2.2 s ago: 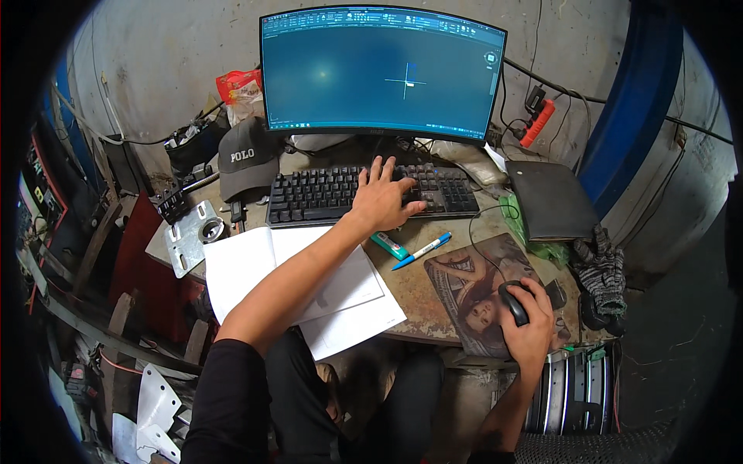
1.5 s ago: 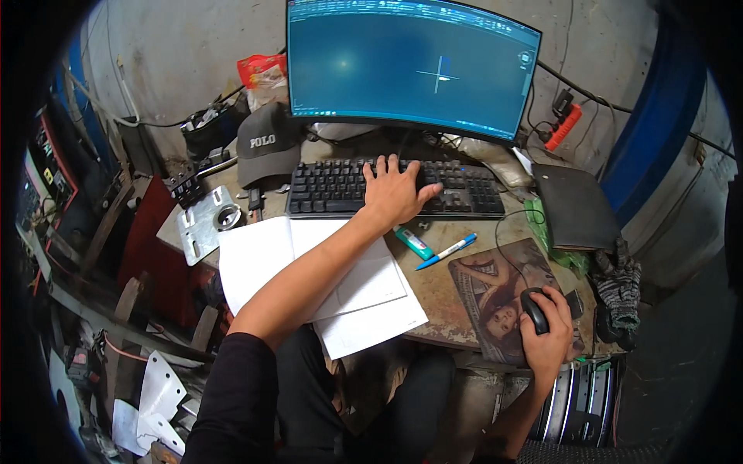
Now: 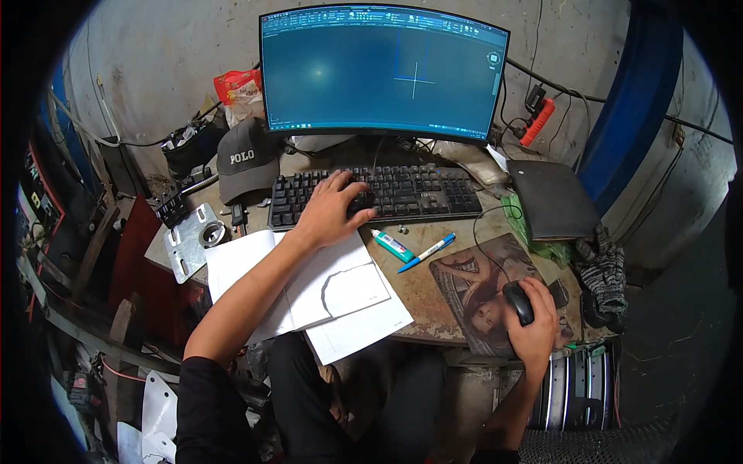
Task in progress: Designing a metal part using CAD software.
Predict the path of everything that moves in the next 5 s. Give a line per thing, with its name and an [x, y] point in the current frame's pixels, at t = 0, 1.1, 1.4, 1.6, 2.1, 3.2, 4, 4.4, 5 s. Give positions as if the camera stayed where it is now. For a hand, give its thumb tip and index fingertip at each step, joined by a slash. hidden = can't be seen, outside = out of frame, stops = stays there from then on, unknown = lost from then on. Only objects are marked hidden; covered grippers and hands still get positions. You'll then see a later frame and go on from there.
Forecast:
left hand: [370, 212]/[362, 185] [365, 218]/[361, 196] [361, 221]/[355, 198] [347, 220]/[338, 192] [321, 219]/[305, 192] [312, 202]/[291, 181] [311, 202]/[291, 184] [300, 203]/[290, 184] [290, 200]/[289, 183]

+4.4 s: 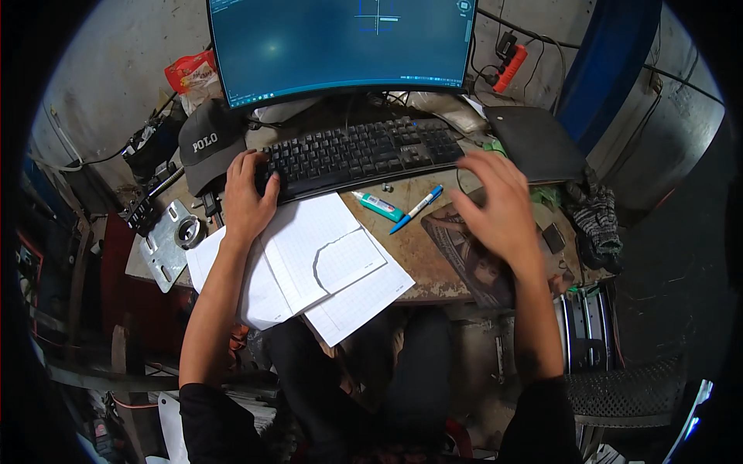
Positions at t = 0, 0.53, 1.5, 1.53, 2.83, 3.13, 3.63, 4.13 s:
left hand: [276, 177]/[263, 158] [265, 175]/[261, 157] [263, 175]/[259, 159] [264, 175]/[260, 159] [297, 173]/[253, 140] [292, 170]/[247, 144] [286, 171]/[258, 154] [284, 173]/[260, 155]
right hand: [457, 197]/[465, 163] [415, 161]/[440, 130] [428, 164]/[451, 138] [428, 164]/[451, 138] [451, 191]/[464, 157] [499, 207]/[509, 183] [510, 260]/[516, 232] [513, 259]/[521, 232]

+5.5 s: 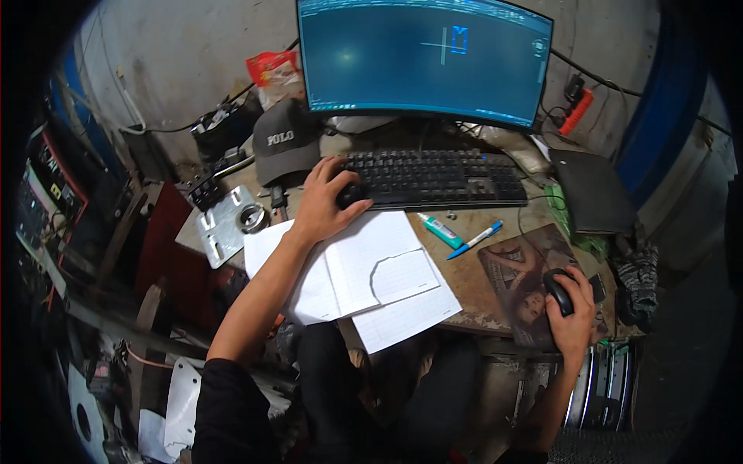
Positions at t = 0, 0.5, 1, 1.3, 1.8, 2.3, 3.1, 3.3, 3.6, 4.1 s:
left hand: [364, 203]/[352, 180] [366, 206]/[349, 185] [367, 203]/[349, 178] [363, 196]/[345, 173] [438, 205]/[429, 156] [406, 206]/[387, 164] [363, 187]/[336, 161] [373, 189]/[351, 162] [399, 187]/[378, 163] [417, 188]/[398, 162]

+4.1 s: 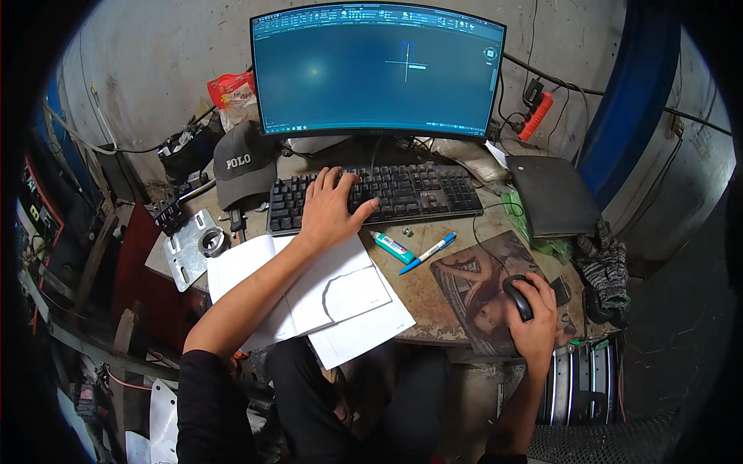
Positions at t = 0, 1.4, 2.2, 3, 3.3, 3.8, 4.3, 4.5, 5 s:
left hand: [373, 204]/[354, 179] [327, 206]/[307, 185] [326, 206]/[306, 185] [320, 207]/[301, 188] [321, 205]/[302, 187] [324, 205]/[306, 186] [323, 203]/[304, 187] [320, 205]/[302, 188] [317, 203]/[299, 185]
right hand: [513, 307]/[518, 285] [476, 217]/[469, 188] [517, 298]/[518, 276] [393, 198]/[411, 177] [405, 192]/[422, 167] [478, 219]/[468, 202] [518, 312]/[522, 290] [513, 313]/[520, 289] [513, 308]/[519, 283]

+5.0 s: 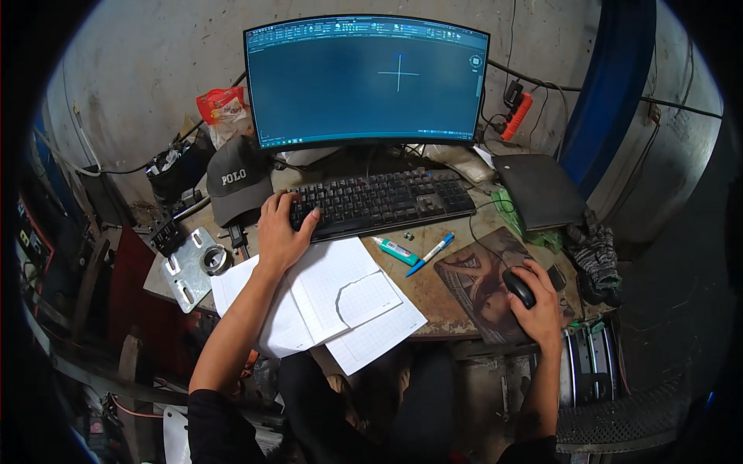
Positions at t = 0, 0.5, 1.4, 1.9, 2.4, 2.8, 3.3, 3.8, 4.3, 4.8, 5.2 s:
left hand: [316, 214]/[296, 197] [330, 225]/[318, 199] [363, 217]/[358, 188] [362, 215]/[349, 189] stops

